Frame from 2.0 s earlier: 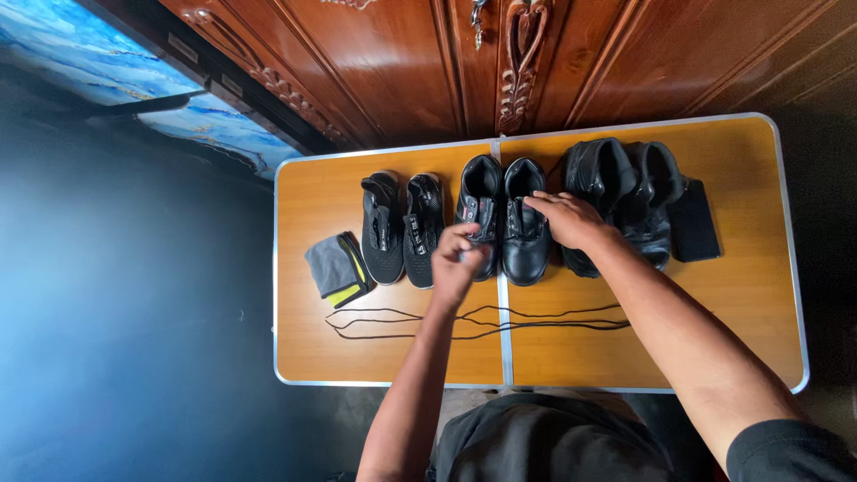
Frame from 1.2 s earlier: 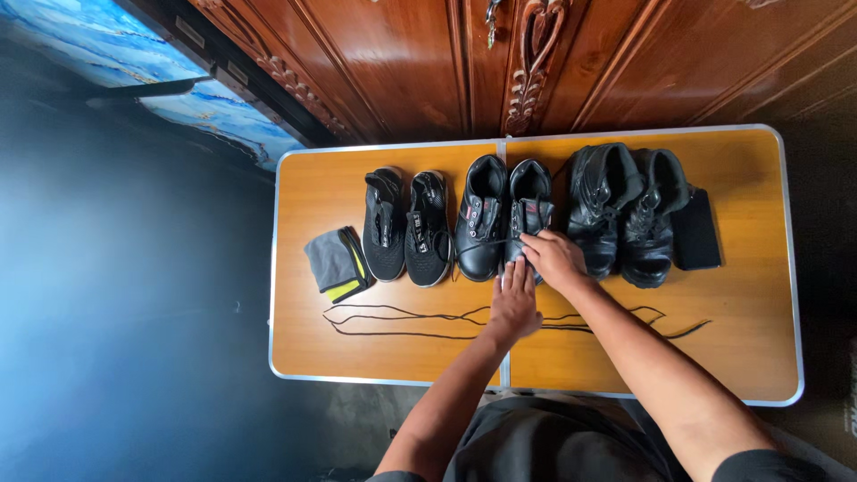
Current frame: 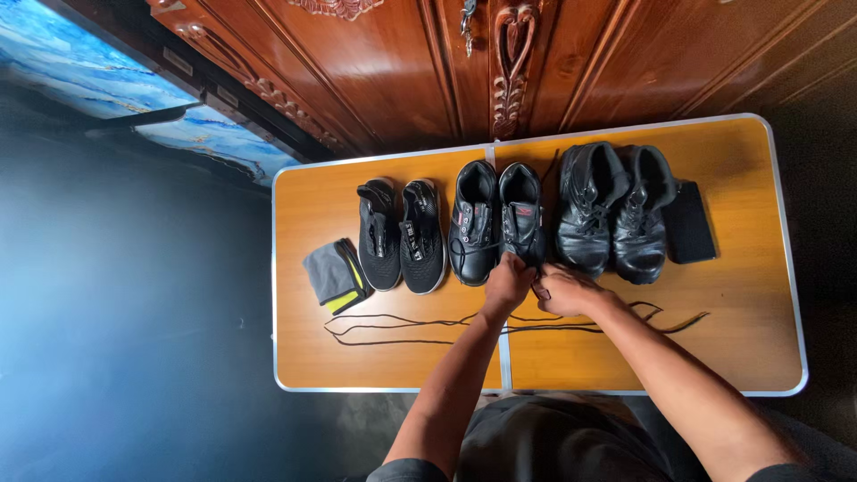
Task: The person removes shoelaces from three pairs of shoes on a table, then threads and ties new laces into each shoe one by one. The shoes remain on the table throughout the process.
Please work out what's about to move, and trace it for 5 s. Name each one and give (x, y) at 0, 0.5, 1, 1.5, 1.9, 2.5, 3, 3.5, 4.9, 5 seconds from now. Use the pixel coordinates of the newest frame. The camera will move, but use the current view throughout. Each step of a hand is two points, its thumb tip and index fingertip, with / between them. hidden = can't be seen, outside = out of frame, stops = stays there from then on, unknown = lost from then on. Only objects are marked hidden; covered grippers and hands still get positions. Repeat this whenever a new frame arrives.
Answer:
black shoelace: (528, 272) (541, 292) (527, 292) (534, 313) (537, 292) (509, 299) (524, 302) (537, 316) (412, 393) (412, 401)
left hand: (531, 270)/(518, 268) (557, 328)/(556, 324) (518, 296)/(524, 280) (530, 282)/(535, 281) (516, 277)/(515, 277) (514, 278)/(514, 277) (514, 325)/(517, 319) (519, 346)/(527, 343) (418, 407)/(421, 399) (410, 372)/(417, 369)
right hand: (542, 305)/(549, 298) (522, 269)/(526, 262) (533, 295)/(536, 302) (551, 331)/(557, 334) (527, 257)/(541, 257) (510, 326)/(511, 326) (517, 265)/(515, 272) (543, 251)/(535, 251) (419, 341)/(400, 363) (417, 342)/(409, 381)

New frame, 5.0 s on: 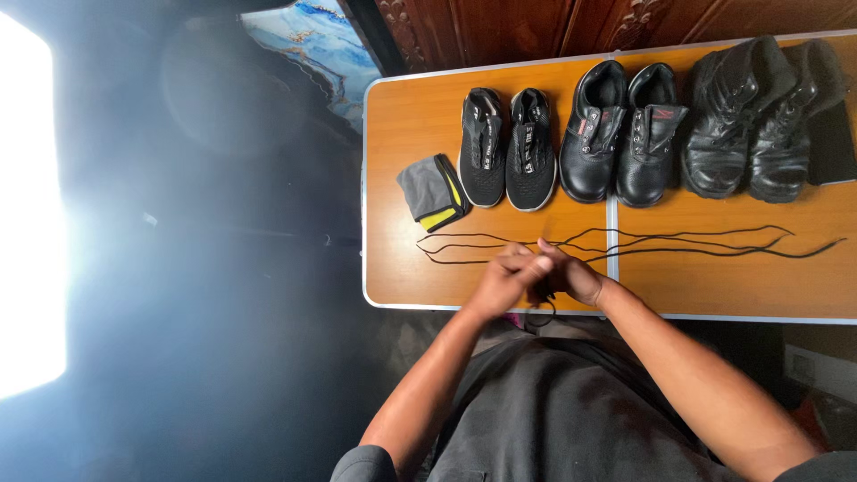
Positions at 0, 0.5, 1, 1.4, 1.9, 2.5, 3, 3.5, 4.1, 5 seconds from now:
black shoelace: (545, 297) (611, 285) (630, 267) (624, 260) (627, 264) (634, 263) (637, 265) (646, 257) (637, 267) (624, 259)
left hand: (545, 266)/(548, 267) (503, 238)/(510, 236) (536, 241)/(539, 245) (461, 261)/(447, 266) (449, 254)/(440, 248) (508, 283)/(485, 248) (500, 279)/(477, 246) (506, 279)/(476, 242) (572, 308)/(564, 261) (590, 296)/(579, 262)
right hand: (545, 242)/(530, 285) (633, 243)/(643, 238) (558, 253)/(559, 264) (532, 267)/(533, 271) (535, 266)/(532, 258) (535, 258)/(535, 254) (555, 259)/(557, 257) (586, 255)/(591, 258) (580, 262)/(588, 264) (671, 263)/(678, 264)

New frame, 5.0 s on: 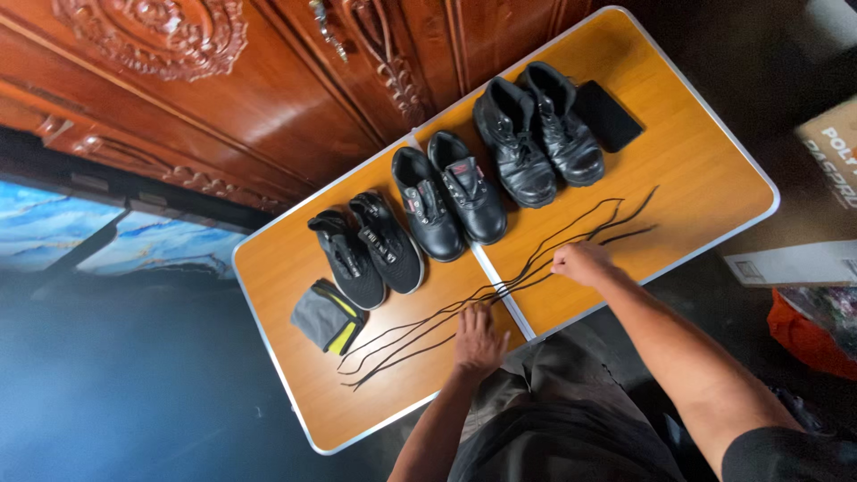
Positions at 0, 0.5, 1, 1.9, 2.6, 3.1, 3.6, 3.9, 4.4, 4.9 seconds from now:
black shoelace: (516, 287) (524, 286) (525, 291) (543, 268) (532, 274) (514, 283) (515, 277) (528, 260) stops
left hand: (508, 334)/(485, 309) (557, 325)/(546, 281) (562, 321)/(548, 278) (587, 297)/(585, 261) (578, 300)/(583, 262) (560, 285)/(554, 252) (532, 280)/(513, 247) (541, 298)/(521, 261) (537, 345)/(515, 306) (540, 291)/(515, 257)
right hand: (551, 270)/(557, 267) (566, 272)/(569, 264) (644, 234)/(637, 225) (645, 201)/(658, 207) (644, 189)/(655, 196) (585, 206)/(591, 209) (535, 252)/(538, 248) (543, 256)/(545, 250) (551, 294)/(550, 276) (567, 239)/(562, 222)

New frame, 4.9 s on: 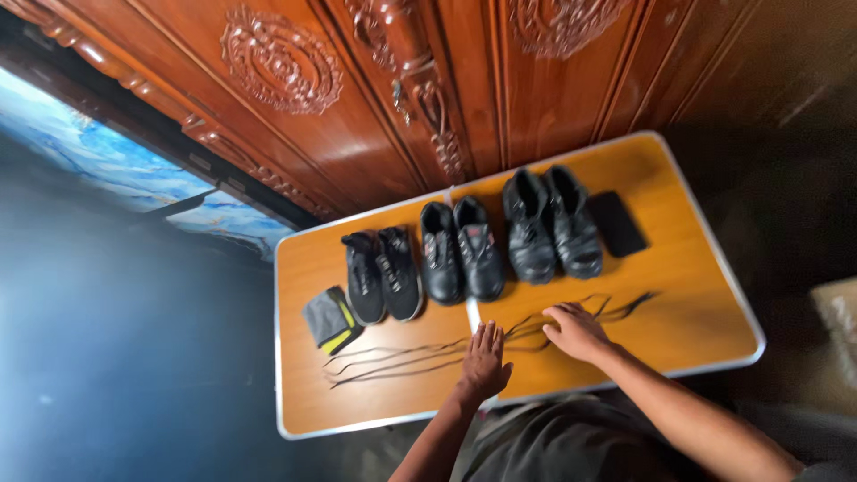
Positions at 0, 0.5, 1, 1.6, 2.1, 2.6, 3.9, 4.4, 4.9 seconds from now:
black boot lace: (529, 234) (529, 234) (529, 234) (529, 238) (531, 236) (515, 225) (514, 223) stops
black leather ankle boot: (529, 228) (529, 228) (533, 229) (529, 223) (529, 218) (525, 212) (516, 198) stops
left hand: (510, 367)/(498, 328) (553, 277)/(530, 246) (515, 197)/(499, 198) (507, 196)/(501, 201) (515, 195)/(511, 202) (477, 200)/(479, 200) (517, 216)/(514, 217) (506, 220)/(504, 221) (511, 212)/(508, 213)
right hand: (546, 329)/(547, 312) (561, 243)/(557, 231) (549, 206)/(536, 187) (551, 209)/(548, 202) (551, 210)/(545, 201) (547, 207)/(544, 194) (561, 228)/(548, 217) (548, 228)/(551, 226) (539, 232)/(534, 218)

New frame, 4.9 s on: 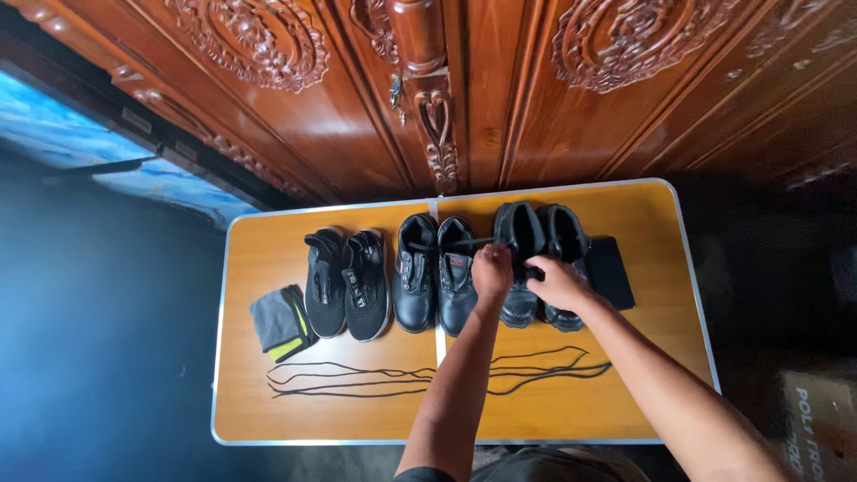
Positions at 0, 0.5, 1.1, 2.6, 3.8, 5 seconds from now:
black boot lace: (503, 246) (516, 257) (510, 275) (517, 263) (513, 276) (504, 287)
left hand: (504, 246)/(501, 246) (526, 285)/(525, 282) (506, 295)/(508, 291) (525, 269)/(523, 253) (503, 254)/(494, 236) (509, 312)/(508, 304)
right hand: (530, 278)/(528, 259) (529, 264)/(526, 249) (509, 272)/(514, 265) (521, 263)/(516, 251) (532, 277)/(522, 267) (503, 273)/(512, 276)

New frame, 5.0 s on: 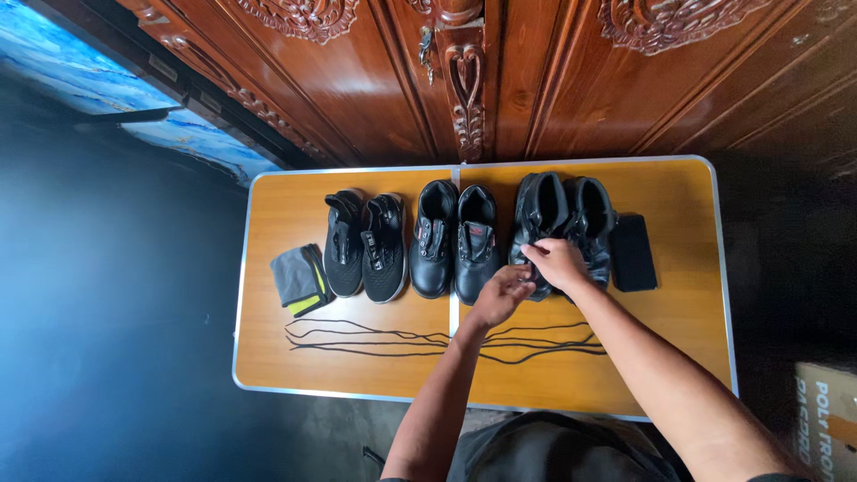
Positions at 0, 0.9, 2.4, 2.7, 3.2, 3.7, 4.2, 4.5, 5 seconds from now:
black boot lace: (525, 261) (519, 278) (539, 251) (538, 250) (538, 250) (555, 242) (553, 243) (539, 239) (532, 242)
left hand: (527, 288)/(527, 280) (497, 248)/(503, 250) (529, 285)/(528, 260) (526, 253)/(545, 216) (513, 253)/(512, 212) (553, 229)/(528, 206) (544, 219)/(539, 214) (528, 221)/(531, 219) (529, 221)/(530, 218)
right hand: (524, 247)/(533, 251) (530, 287)/(533, 285) (560, 254)/(556, 246) (566, 246)/(572, 212) (553, 240)/(565, 216) (565, 223)/(562, 220) (560, 233)/(566, 214) (543, 242)/(549, 226) (543, 231)/(545, 238)

